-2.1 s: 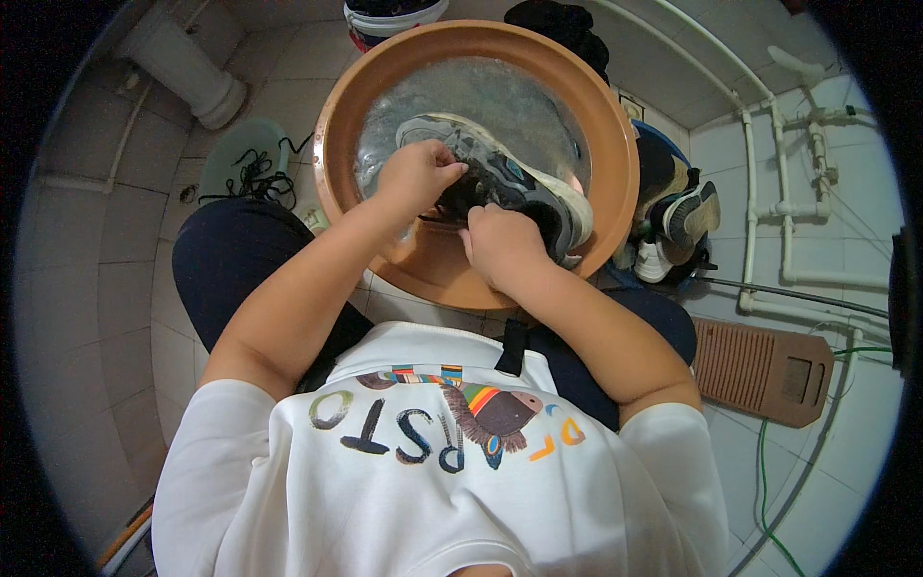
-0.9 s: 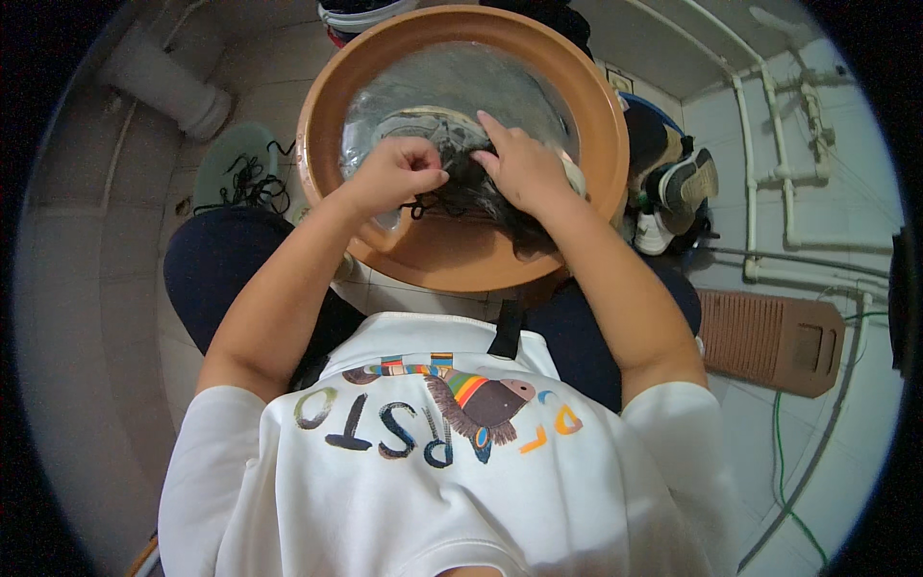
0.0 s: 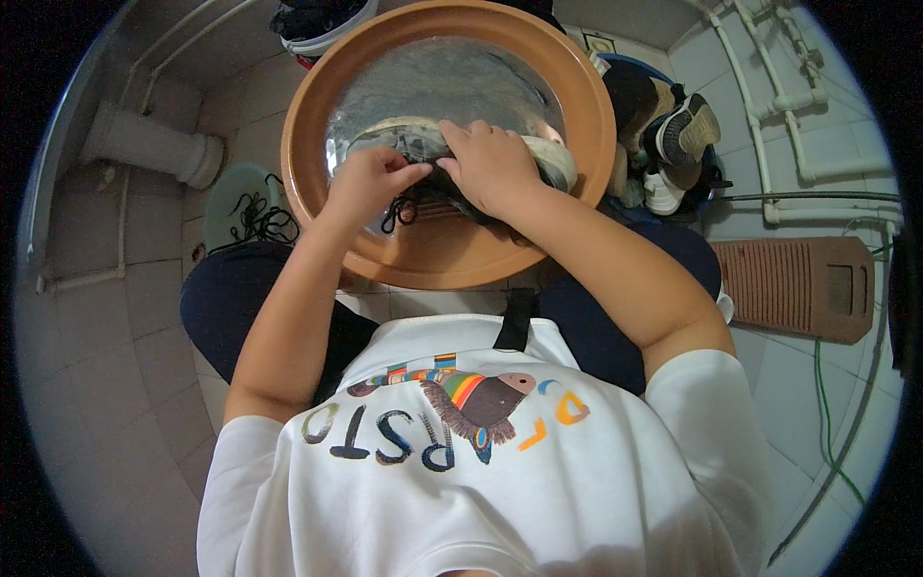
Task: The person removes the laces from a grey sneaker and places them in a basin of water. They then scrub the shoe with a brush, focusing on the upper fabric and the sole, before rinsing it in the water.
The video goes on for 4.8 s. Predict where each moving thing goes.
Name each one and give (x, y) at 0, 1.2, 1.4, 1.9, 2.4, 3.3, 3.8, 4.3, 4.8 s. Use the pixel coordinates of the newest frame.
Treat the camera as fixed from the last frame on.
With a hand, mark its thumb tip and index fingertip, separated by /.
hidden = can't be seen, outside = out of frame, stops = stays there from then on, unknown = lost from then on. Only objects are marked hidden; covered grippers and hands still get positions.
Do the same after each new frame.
black shoelace: (404, 205) (401, 206) (403, 207) (402, 220) (397, 191) (396, 202) (424, 177) (412, 188) (415, 189)
left hand: (421, 169)/(399, 176) (428, 169)/(399, 174) (432, 176)/(406, 179) (418, 164)/(391, 173) (404, 156)/(396, 169) (399, 171)/(381, 189) (424, 165)/(406, 163) (419, 161)/(409, 167) (417, 159)/(412, 169)
right hand: (447, 162)/(451, 127) (448, 159)/(455, 127) (450, 160)/(457, 127) (449, 159)/(462, 134) (450, 159)/(464, 135) (453, 152)/(469, 130) (455, 150)/(469, 125) (462, 174)/(466, 116) (466, 174)/(465, 115)

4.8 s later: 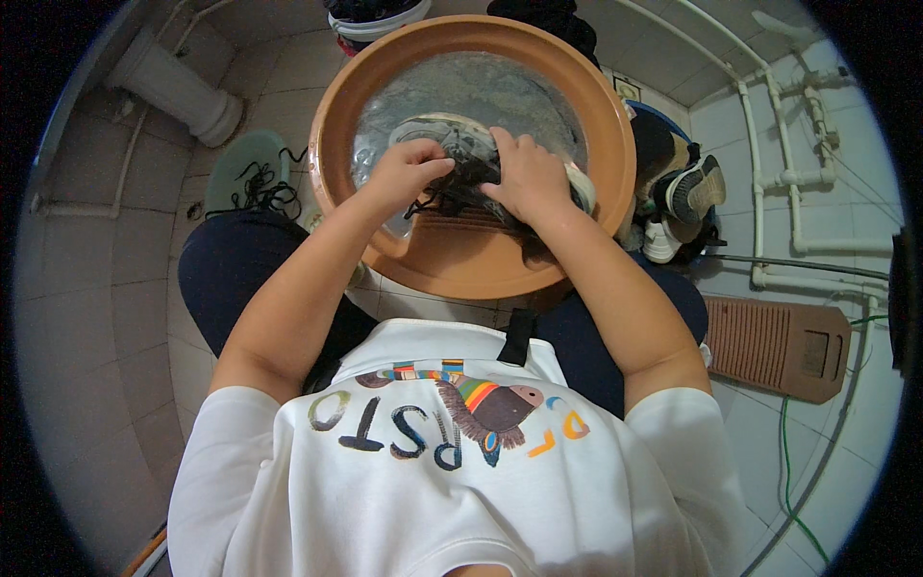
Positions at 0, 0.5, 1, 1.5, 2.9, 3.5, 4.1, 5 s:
black shoelace: (438, 190) (394, 138) (445, 183) (343, 110) (350, 128) (407, 136) (381, 118) (457, 136)
left hand: (447, 162)/(439, 170) (315, 75)/(323, 77) (442, 196)/(422, 185) (250, 77)/(270, 82) (317, 94)/(334, 111) (409, 139)/(404, 144) (379, 116)/(383, 117) (458, 155)/(436, 140)
right hand: (488, 187)/(501, 131) (490, 186)/(506, 132) (491, 186)/(504, 135) (491, 182)/(510, 137) (490, 183)/(508, 140) (494, 181)/(512, 142) (496, 179)/(510, 138) (497, 163)/(496, 144)

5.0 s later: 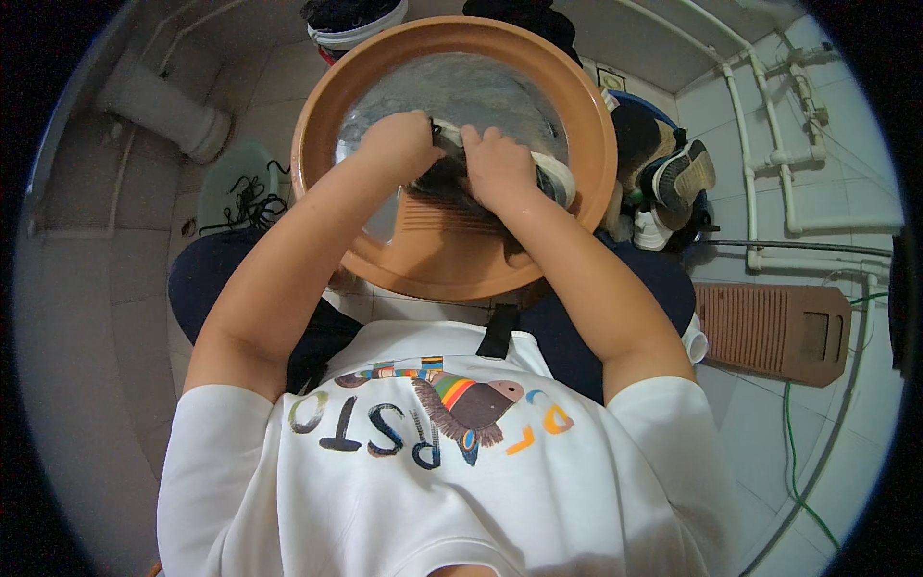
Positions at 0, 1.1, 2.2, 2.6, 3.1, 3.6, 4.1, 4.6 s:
grey sneaker: (464, 167) (458, 161) (414, 152) (405, 150) (416, 145) (432, 157) (434, 158) (427, 163)
black shoelace: (437, 133) (220, 185) hidden hidden hidden hidden hidden hidden
pink scrubbing brush: hidden hidden hidden hidden (426, 124) (529, 129) (499, 104) (523, 113)
left hand: (438, 152)/(417, 138) (205, 159)/(190, 168) (388, 156)/(394, 158) (375, 158)/(381, 163) (390, 150)/(397, 129) (393, 164)/(408, 141) (394, 160)/(414, 139) (395, 155)/(418, 131)
right hand: (480, 158)/(478, 140) (476, 175)/(493, 129) (524, 153)/(539, 139) (532, 158)/(540, 151) (455, 146)/(458, 131) (533, 134)/(539, 132) (502, 129)/(504, 115) (523, 129)/(529, 119)

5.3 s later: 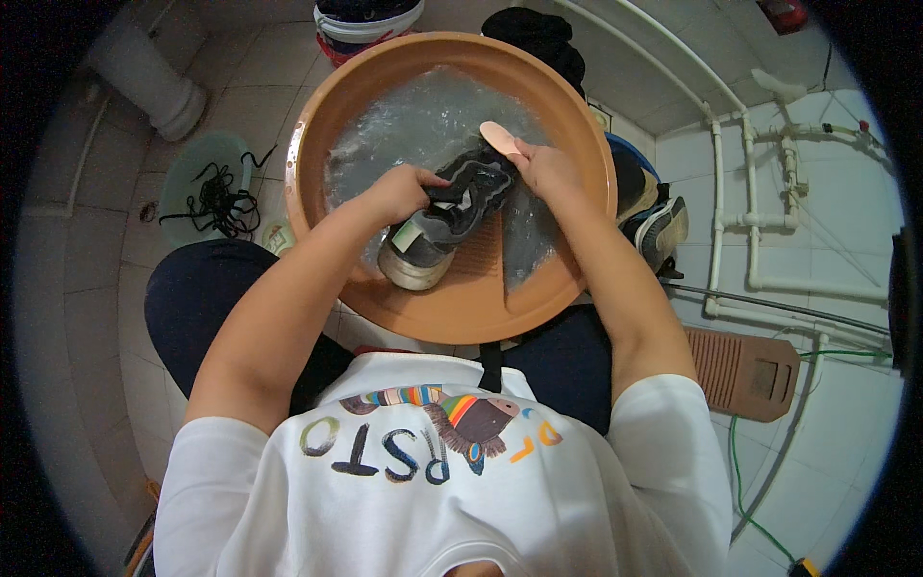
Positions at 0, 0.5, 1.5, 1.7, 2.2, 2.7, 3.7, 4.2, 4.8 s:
grey sneaker: (448, 213) (440, 219) (452, 203) (442, 206) (449, 183) (454, 187) (453, 186) (449, 203) (457, 199)
pink scrubbing brush: (502, 141) (449, 170) (511, 154) (493, 151) (539, 155) (516, 128) (525, 180) (434, 178) (464, 158)
left hand: (421, 207)/(446, 188) (419, 203)/(443, 188) (436, 173)/(418, 193) (433, 193)/(406, 222) (430, 236)/(391, 170) (429, 229)/(401, 169) (425, 234)/(398, 168) (432, 232)/(418, 180) (439, 231)/(419, 178)
right hand: (498, 157)/(506, 153) (476, 176)/(479, 171) (509, 176)/(520, 157) (495, 174)/(509, 153) (532, 164)/(535, 159) (515, 149)/(518, 134) (518, 174)/(533, 175) (462, 188)/(465, 166) (477, 177)/(477, 150)

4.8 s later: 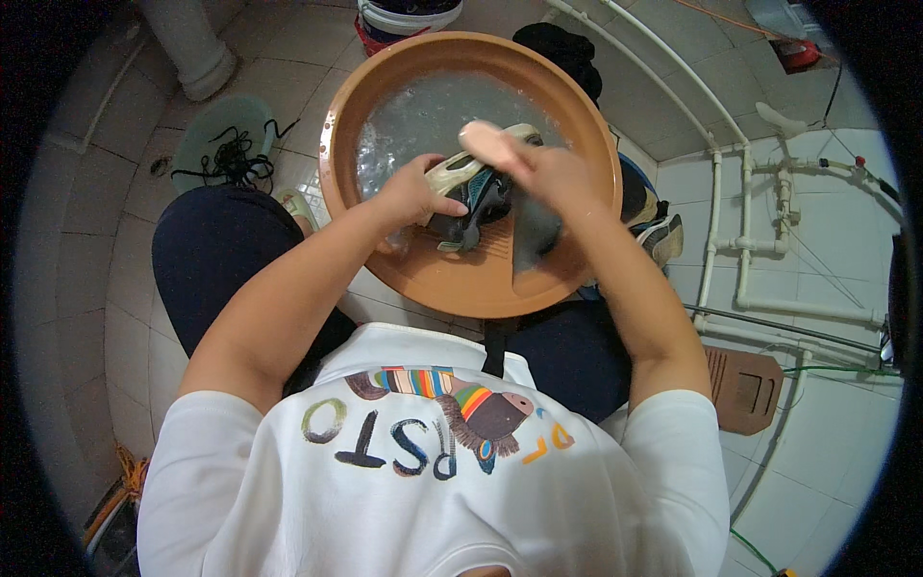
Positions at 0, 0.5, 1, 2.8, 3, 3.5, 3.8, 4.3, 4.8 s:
grey sneaker: (479, 185) (480, 177) (477, 177) (441, 158) (455, 159) (438, 138) (441, 138) (444, 158) (438, 153)
pink scrubbing brush: (492, 147) (464, 182) (548, 189) (543, 176) (526, 167) (510, 138) (517, 150) (543, 183) (455, 115)
left hand: (459, 212)/(444, 161) (456, 214)/(442, 162) (457, 209)/(441, 162) (477, 182)/(461, 167) (462, 141)/(465, 142) (476, 138)/(479, 137) (473, 142)/(477, 140) (464, 178)/(451, 181) (463, 182)/(458, 191)
right hand: (502, 166)/(504, 143) (487, 204)/(485, 169) (537, 183)/(543, 181) (534, 193)/(544, 176) (520, 183)/(528, 171) (506, 181)/(514, 150) (515, 191)/(524, 162) (534, 196)/(543, 187) (471, 148)/(472, 129)

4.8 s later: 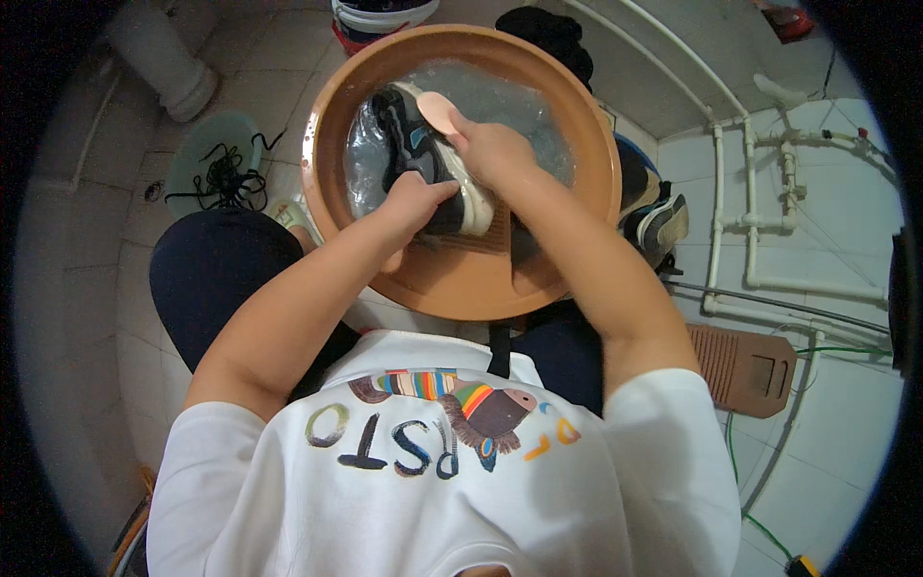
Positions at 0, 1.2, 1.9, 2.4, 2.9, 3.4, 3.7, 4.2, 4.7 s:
grey sneaker: (427, 156) (430, 168) (444, 166) (465, 173) (444, 172) (452, 182) stops
pink scrubbing brush: (440, 115) (525, 134) (497, 90) (539, 135) (469, 174) (498, 153) (549, 163) (511, 153) (538, 139)
left hand: (455, 183)/(451, 193) (425, 174)/(401, 143) (453, 216)/(450, 164) (445, 254)/(471, 183) (432, 223)/(448, 221) (436, 213)/(453, 216) (437, 212)/(451, 215) (445, 220)/(454, 216) (449, 221)/(451, 218)
right hand: (460, 148)/(459, 128) (531, 153)/(534, 141) (504, 111)/(511, 99) (536, 154)/(539, 149) (491, 192)/(491, 169) (509, 171)/(513, 167) (532, 167)/(539, 160) (510, 173)/(516, 157) (539, 161)/(546, 153)

